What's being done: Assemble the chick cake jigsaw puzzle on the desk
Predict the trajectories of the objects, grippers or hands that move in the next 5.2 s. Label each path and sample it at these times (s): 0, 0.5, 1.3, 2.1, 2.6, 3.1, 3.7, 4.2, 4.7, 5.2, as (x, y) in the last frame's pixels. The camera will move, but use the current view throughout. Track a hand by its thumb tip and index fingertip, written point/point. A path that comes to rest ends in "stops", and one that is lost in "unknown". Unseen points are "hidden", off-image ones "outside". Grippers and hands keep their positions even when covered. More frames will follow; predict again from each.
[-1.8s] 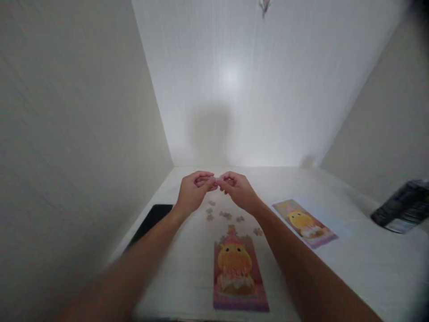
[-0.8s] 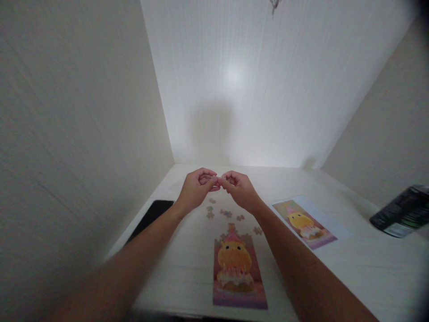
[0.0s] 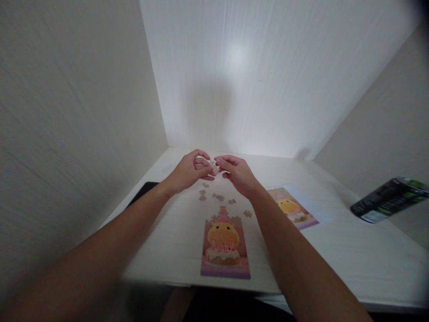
small pinkish jigsaw piece: (215, 167) (217, 183) (230, 192) (221, 207) (220, 208) (215, 208) stops
small tan jigsaw piece: (248, 214) (248, 214) (248, 214) (248, 214) (248, 214) (248, 214) (244, 211) (228, 193) (223, 192) (222, 195)
small tan jigsaw piece: (202, 199) (208, 201) (216, 204) (216, 206) (215, 207) (209, 208) stops
left hand: (214, 171)/(212, 162) (210, 208)/(221, 208) (219, 210)/(220, 211) (218, 210)/(220, 212) (218, 209)/(220, 212) (222, 193)/(221, 195) (217, 178)/(218, 177) (229, 197)/(227, 193) (224, 195)/(219, 189) (217, 197)/(217, 194)
right hand: (218, 162)/(215, 163) (221, 188)/(217, 186) (232, 195)/(233, 196) (226, 209)/(227, 204) (227, 209)/(226, 203) (237, 204)/(233, 201) (248, 215)/(247, 212) (228, 199)/(236, 190) (226, 199)/(225, 191) (228, 202)/(224, 195)

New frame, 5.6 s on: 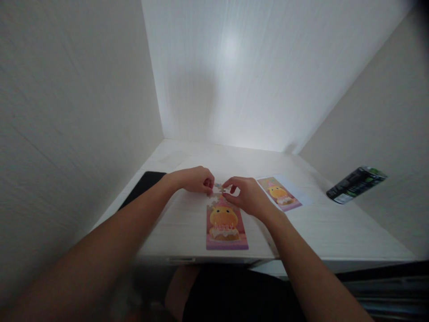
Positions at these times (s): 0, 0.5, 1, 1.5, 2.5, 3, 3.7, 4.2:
small tan jigsaw piece: (223, 191) (225, 192) (222, 193) (222, 194) (220, 194) (217, 196) stops
right hand: (227, 195)/(224, 190) (230, 191)/(227, 192) (227, 192)/(222, 190) (224, 192)/(222, 188) (222, 193)/(220, 194) (217, 194)/(219, 198) (221, 199)/(218, 199) (219, 198)/(218, 199)

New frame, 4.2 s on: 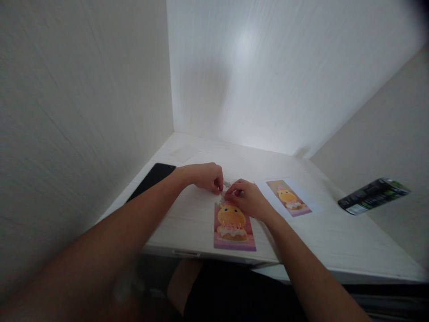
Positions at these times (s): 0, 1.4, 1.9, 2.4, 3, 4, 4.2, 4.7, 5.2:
small tan jigsaw piece: hidden (235, 185) (235, 185) (235, 185) (235, 185) (235, 185) (234, 184) (237, 176) (231, 181)
left hand: (217, 193)/(222, 193) (211, 182)/(218, 183) (221, 189)/(220, 185) (223, 200)/(224, 199) (224, 202)/(225, 204) (217, 172)/(219, 172) (217, 173)/(220, 171) (242, 182)/(238, 176) (233, 185)/(231, 183)
right hand: (228, 196)/(226, 197) (242, 182)/(241, 177) (238, 182)/(236, 182) (231, 197)/(230, 190) (231, 198)/(229, 191) (251, 178)/(246, 173) (241, 185)/(237, 180) (241, 179)/(242, 174) (238, 185)/(236, 182)

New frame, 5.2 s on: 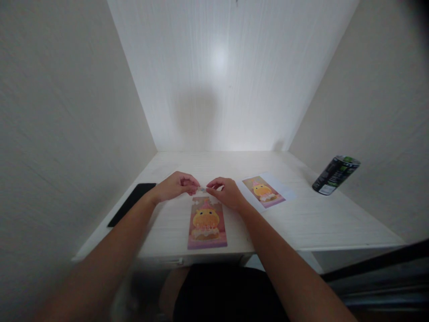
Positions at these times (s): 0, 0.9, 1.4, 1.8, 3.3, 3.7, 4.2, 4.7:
small tan jigsaw piece: (203, 188) (200, 202) stops
left hand: (199, 191)/(200, 189) (197, 203)/(198, 203) (197, 201)/(186, 199) (198, 199)/(186, 199) (199, 186)/(208, 179) (186, 180)/(195, 176) (193, 185)/(199, 184) (193, 186)/(199, 184)
right hand: (208, 190)/(207, 188) (205, 204)/(203, 201) (205, 204)/(203, 202) (205, 204)/(203, 202) (218, 191)/(208, 190) (219, 192)/(214, 192) stops

